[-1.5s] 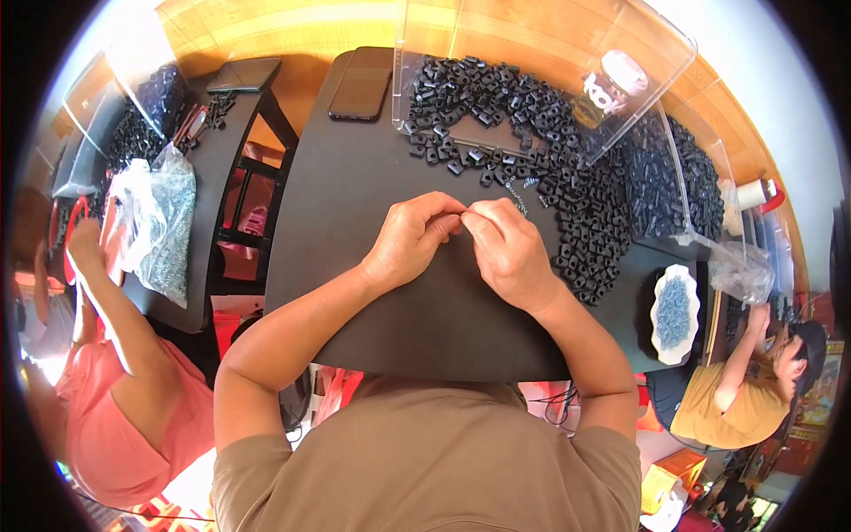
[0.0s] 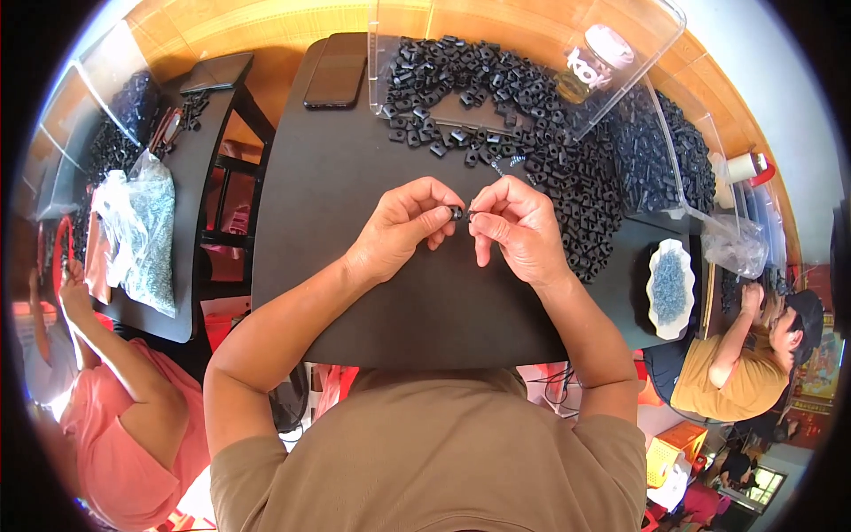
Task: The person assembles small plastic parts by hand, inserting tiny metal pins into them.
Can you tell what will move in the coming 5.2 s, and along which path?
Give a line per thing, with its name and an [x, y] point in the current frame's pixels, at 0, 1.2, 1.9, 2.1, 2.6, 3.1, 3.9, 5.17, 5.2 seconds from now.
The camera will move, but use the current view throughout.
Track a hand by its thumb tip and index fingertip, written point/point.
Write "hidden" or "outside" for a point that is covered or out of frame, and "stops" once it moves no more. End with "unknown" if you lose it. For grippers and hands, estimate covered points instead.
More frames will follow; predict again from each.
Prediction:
small black plastic housing: hidden hidden hidden hidden hidden [452, 202] [459, 210] [440, 185] [440, 184]
left hand: [449, 209]/[457, 208] [406, 218]/[399, 212] [448, 222]/[456, 214] [456, 219]/[462, 214] [458, 217]/[462, 208] [446, 196]/[451, 194] [453, 211]/[460, 206] [432, 184]/[440, 184] [432, 185]/[440, 184]
right hand: [475, 215]/[479, 211] [416, 234]/[437, 232] [698, 138]/[704, 128] [687, 124]/[695, 116] [475, 100]/[476, 102] [473, 199]/[465, 179] [480, 216]/[479, 213] [509, 97]/[509, 98] [509, 95]/[509, 96]

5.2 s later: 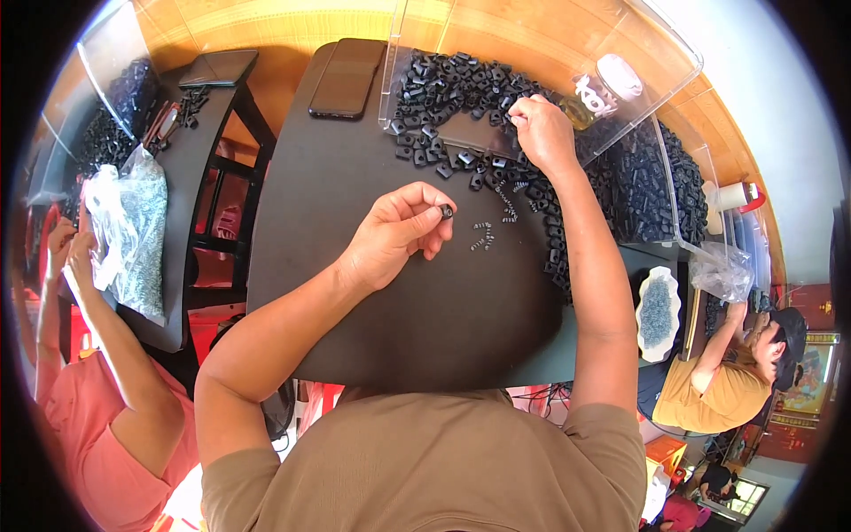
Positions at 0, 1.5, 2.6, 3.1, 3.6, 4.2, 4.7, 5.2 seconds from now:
small black plastic housing: [447, 210] [451, 220] [464, 256] [486, 245] hidden hidden hidden hidden
small black plastic housing: hidden hidden hidden hidden hidden [475, 187] [450, 219] [455, 225]
left hand: [439, 210]/[446, 210] [445, 218]/[455, 217] [458, 253]/[461, 253] [463, 244]/[474, 234] [448, 218]/[454, 216] [445, 217]/[452, 210] [448, 221]/[448, 211] [451, 230]/[461, 221]
right hand: [515, 118]/[515, 119] [492, 225]/[477, 212] [469, 261]/[476, 261] [513, 241]/[513, 229] [720, 204]/[728, 197] [476, 201]/[478, 185] [508, 236]/[504, 222] [498, 243]/[503, 240]

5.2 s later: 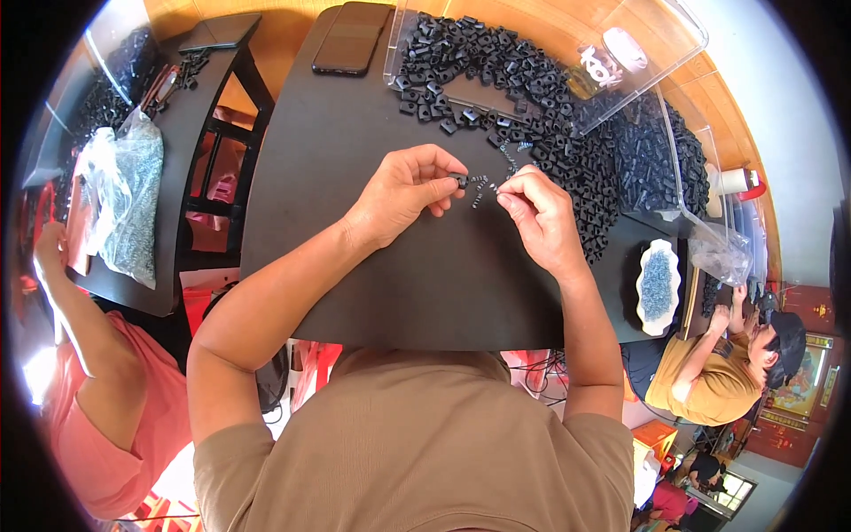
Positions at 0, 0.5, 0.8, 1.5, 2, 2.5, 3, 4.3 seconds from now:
small black plastic housing: [459, 180] [465, 191] [461, 182] [451, 165] [466, 184] [471, 198] [472, 208] hidden
tiny metal spring pin: [493, 188] [476, 188] hidden hidden hidden hidden hidden hidden
small black plastic insert: hidden hidden hidden [477, 74] [485, 183] [481, 200] [478, 211] hidden
left hand: [455, 184]/[465, 175] [462, 195]/[468, 187] [457, 186]/[462, 176] [452, 170]/[454, 163] [461, 183]/[467, 181] [465, 196]/[471, 194] [457, 210]/[473, 204] [469, 229]/[469, 225]
right hand: [502, 200]/[507, 197] [479, 190]/[487, 193] [470, 178]/[475, 188] [477, 80]/[487, 77] [492, 179]/[487, 173] [489, 201]/[493, 205] [484, 211]/[490, 217] [609, 165]/[611, 155]

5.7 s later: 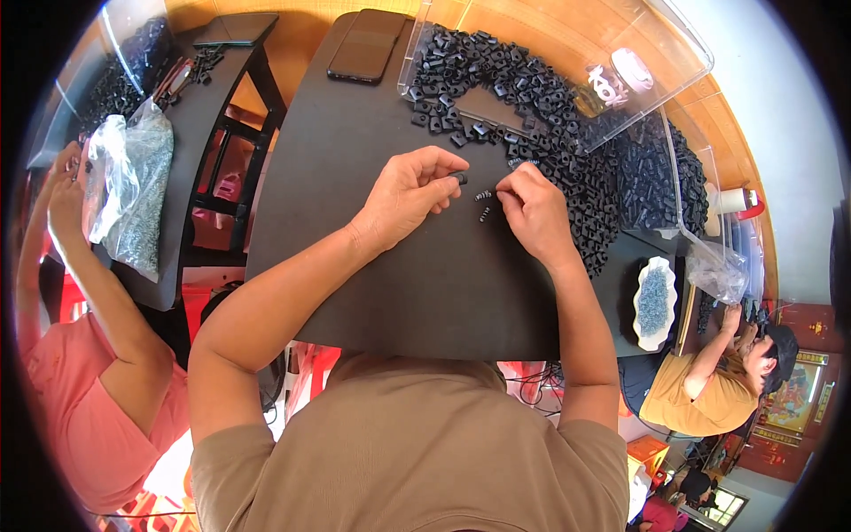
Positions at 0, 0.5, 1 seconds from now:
small black plastic housing: [459, 177] [458, 178] [482, 181]
tiny metal spring pin: [483, 196] [490, 192] [497, 182]
left hand: [455, 184]/[463, 173] [453, 182]/[465, 174] [476, 191]/[479, 183]

